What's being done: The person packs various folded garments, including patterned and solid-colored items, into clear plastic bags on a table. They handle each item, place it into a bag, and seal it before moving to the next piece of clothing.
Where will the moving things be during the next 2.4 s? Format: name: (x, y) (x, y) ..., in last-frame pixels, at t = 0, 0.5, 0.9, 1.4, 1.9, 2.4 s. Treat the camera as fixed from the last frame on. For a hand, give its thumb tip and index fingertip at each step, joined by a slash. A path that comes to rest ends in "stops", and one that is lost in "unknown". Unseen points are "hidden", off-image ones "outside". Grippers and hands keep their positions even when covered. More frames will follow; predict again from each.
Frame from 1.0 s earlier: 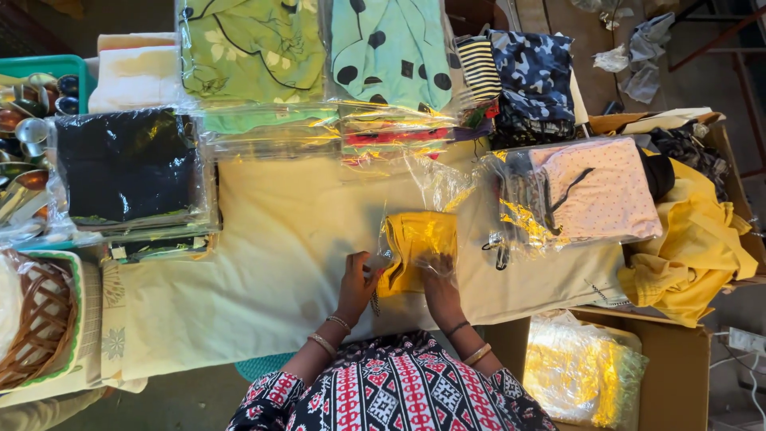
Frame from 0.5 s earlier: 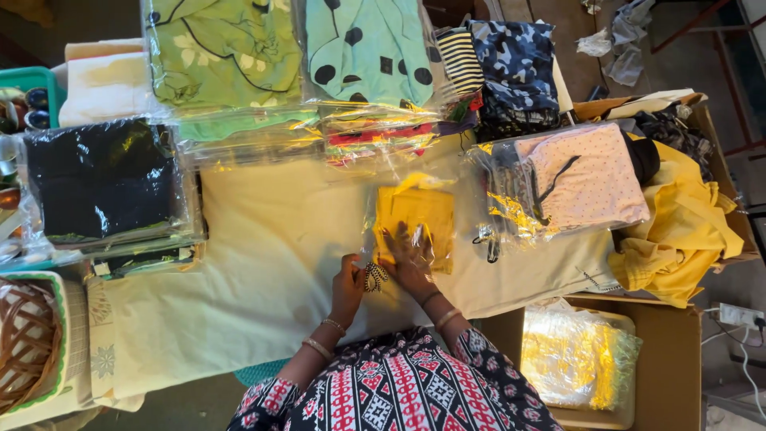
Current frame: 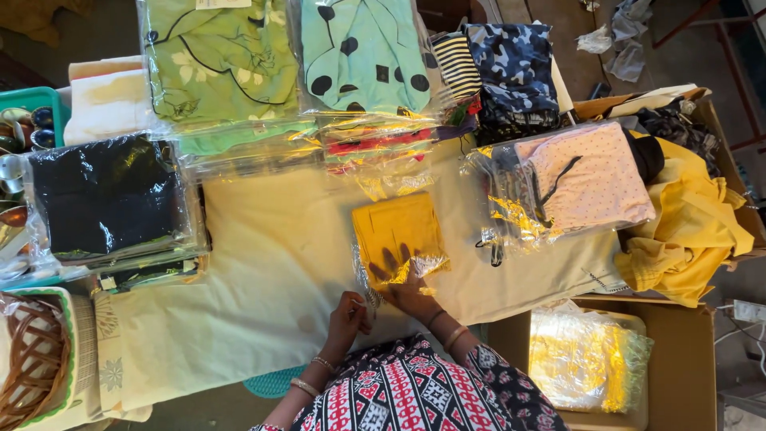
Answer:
folded mustard yellow garment: (399, 237) (390, 218) stops
clear plastic bag: (396, 236) (391, 243) (395, 249) stops
left hand: (365, 306)/(362, 300) (365, 323)/(361, 318) (365, 323)/(358, 315) (363, 324)/(357, 317) (355, 284)/(351, 272) (363, 288)/(357, 288)
right hand: (377, 292)/(370, 263) (360, 266)/(360, 234) (380, 293)/(376, 276) (389, 303)/(377, 290) (457, 263)/(465, 255) (449, 272)/(448, 268)

